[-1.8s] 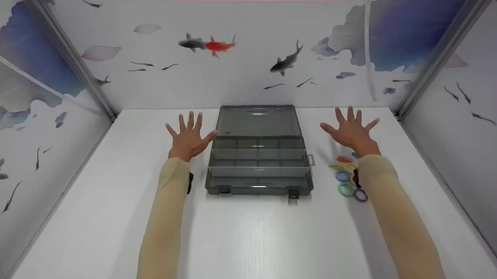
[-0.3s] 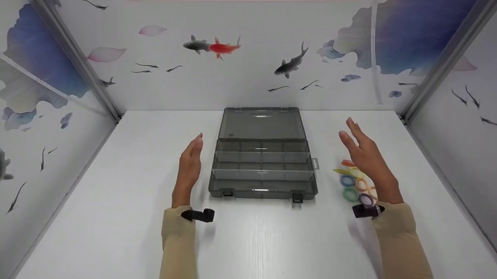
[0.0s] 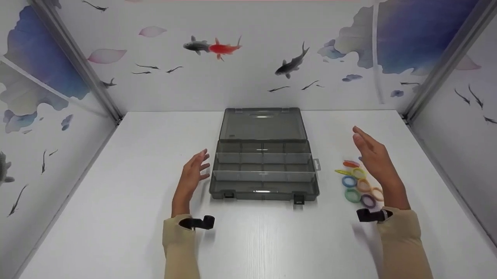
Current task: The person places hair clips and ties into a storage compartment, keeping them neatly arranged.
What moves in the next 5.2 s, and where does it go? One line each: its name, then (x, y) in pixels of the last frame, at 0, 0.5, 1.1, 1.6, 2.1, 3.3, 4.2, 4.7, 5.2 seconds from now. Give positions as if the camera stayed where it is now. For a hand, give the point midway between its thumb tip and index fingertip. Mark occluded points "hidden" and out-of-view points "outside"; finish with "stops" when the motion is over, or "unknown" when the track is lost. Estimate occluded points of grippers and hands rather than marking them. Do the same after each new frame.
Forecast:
yellow hair tie: (358, 174) (358, 174) (358, 174) (358, 174) (360, 171) (356, 161) (315, 145) (287, 137) (260, 135)
left hand: (210, 152) (216, 164) (218, 171) stops
right hand: (357, 133) (367, 147) (361, 164) (361, 172) (359, 172) (358, 164) (318, 148) (291, 139) (264, 138)

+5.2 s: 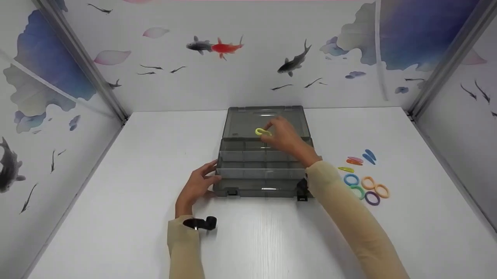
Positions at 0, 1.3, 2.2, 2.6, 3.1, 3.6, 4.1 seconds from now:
yellow hair tie: (262, 133) (231, 144) (231, 152) stops
right hand: (267, 136) (237, 146) (238, 137) (265, 142) (304, 152) (340, 151) (360, 162)

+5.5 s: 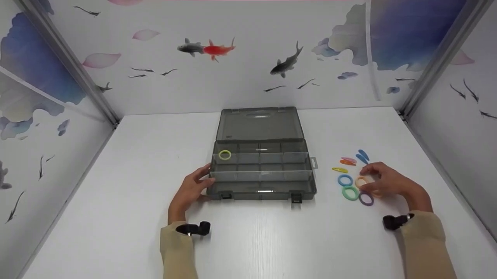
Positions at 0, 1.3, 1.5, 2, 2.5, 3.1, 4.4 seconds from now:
peach hair tie: (362, 183) (359, 171) (357, 166) (343, 162) (325, 161) (291, 150) (244, 138)
right hand: (362, 181) (360, 172) (358, 168) (344, 164) (327, 164) (294, 153) (250, 140)

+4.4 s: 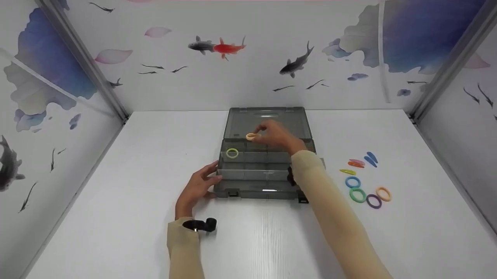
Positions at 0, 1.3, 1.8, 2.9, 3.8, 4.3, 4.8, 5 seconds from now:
peach hair tie: (252, 136) (245, 153) stops
right hand: (257, 139) (247, 147) (250, 151) (318, 154) (353, 164) (359, 177) (358, 182) (356, 183)

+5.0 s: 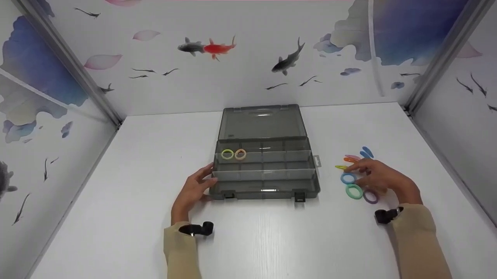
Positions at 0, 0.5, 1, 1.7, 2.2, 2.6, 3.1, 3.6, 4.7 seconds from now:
blue hair tie: (349, 178) (347, 178) (349, 172) (333, 158) (316, 156) (297, 147) (270, 138) (261, 139) (253, 145)
right hand: (353, 179) (349, 179) (352, 174) (336, 160) (319, 158) (301, 150) (275, 141) (266, 142) (258, 147)

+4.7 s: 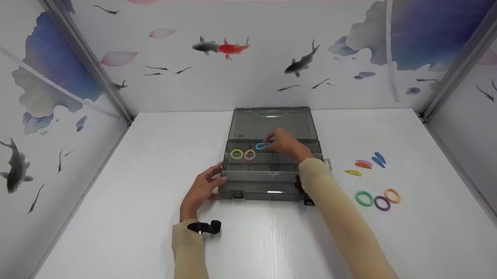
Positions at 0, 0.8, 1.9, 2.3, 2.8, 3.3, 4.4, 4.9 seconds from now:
green hair tie: (364, 198) (364, 198) (364, 198) (364, 198) (364, 198) (364, 198) (361, 193) (358, 179)
right hand: (268, 148) (276, 146) (336, 171) (352, 179) (360, 188) (364, 199) (360, 195) (358, 181)

